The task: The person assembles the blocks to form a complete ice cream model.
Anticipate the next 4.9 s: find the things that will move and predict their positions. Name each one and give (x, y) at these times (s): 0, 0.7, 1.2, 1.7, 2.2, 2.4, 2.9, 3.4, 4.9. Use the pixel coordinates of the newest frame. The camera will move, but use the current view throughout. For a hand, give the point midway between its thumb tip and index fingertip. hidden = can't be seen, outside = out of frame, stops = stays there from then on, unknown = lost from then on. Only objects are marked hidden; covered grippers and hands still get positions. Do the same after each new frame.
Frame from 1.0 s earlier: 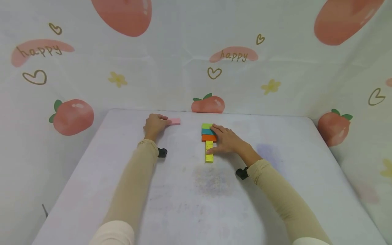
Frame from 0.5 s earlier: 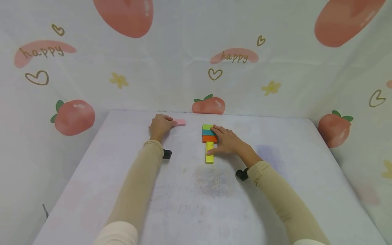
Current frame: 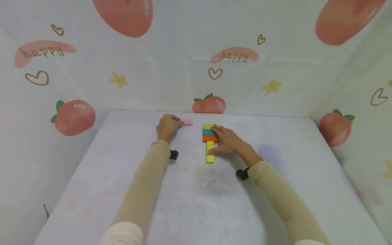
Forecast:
pink block: (186, 122) (195, 122) (198, 121) (201, 121) (204, 121) (206, 121) (209, 121) stops
left hand: (179, 122) (188, 121) (191, 121) (195, 121) (198, 121) (199, 121) (201, 120) stops

